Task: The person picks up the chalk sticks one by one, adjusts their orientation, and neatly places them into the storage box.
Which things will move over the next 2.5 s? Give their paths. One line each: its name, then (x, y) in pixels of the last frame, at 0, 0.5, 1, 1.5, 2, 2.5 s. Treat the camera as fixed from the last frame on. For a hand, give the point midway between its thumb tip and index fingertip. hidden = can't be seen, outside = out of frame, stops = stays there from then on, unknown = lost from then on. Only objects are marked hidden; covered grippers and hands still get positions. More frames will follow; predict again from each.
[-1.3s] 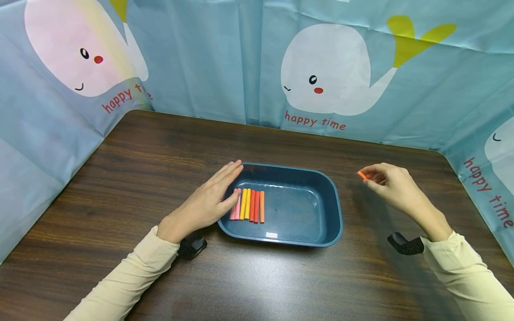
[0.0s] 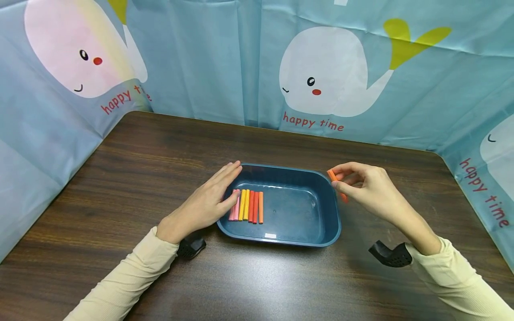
orange chalk stick: (337, 185) (321, 187) (305, 193) (293, 197) (284, 202) hidden
right hand: (328, 181) (312, 182) (297, 187) (284, 191) (274, 195) unknown

